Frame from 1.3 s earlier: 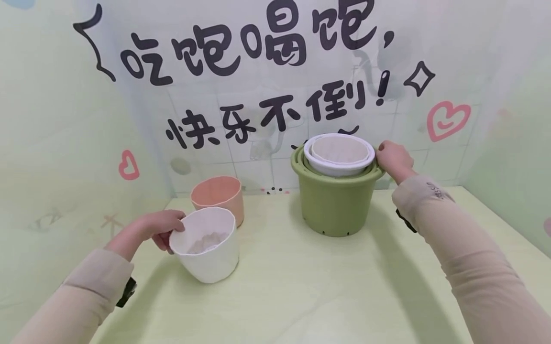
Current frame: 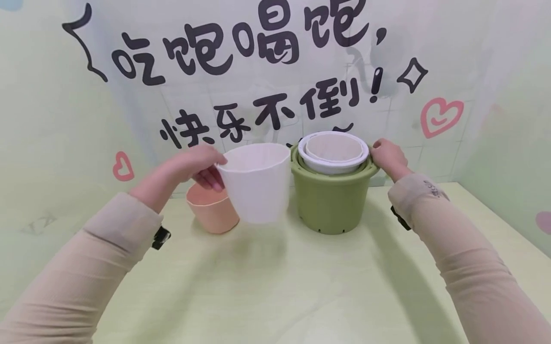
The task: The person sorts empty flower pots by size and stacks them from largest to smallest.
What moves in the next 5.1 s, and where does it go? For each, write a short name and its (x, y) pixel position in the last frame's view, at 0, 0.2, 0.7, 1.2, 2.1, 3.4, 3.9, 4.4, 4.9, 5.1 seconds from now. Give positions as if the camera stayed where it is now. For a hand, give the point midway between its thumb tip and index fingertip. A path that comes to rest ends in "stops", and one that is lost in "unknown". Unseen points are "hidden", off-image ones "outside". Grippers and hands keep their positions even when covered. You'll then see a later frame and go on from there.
small white flower pot: (256, 183) (267, 161) (287, 120) (317, 104) (338, 132) (334, 140) stops
small pink flower pot: (213, 207) (213, 207) (213, 207) (213, 207) (213, 207) (213, 207) (211, 205) (213, 204) (219, 176) (225, 158)
left hand: (220, 168) (230, 149) (248, 111) (272, 95) (294, 118) (177, 181) (189, 206) (190, 203) (193, 169) (197, 147)

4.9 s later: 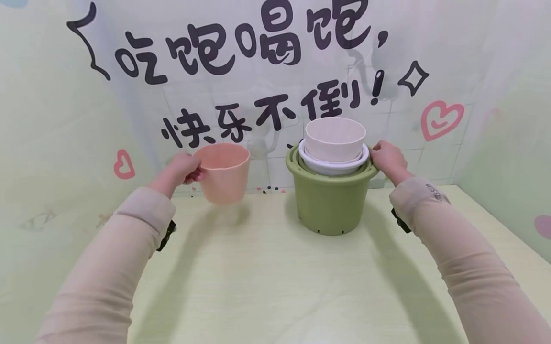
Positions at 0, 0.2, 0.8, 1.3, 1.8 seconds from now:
small pink flower pot: (223, 174) (229, 156) (265, 91) (315, 74) hidden
left hand: (194, 168) (198, 146) (225, 82) (273, 74) unknown

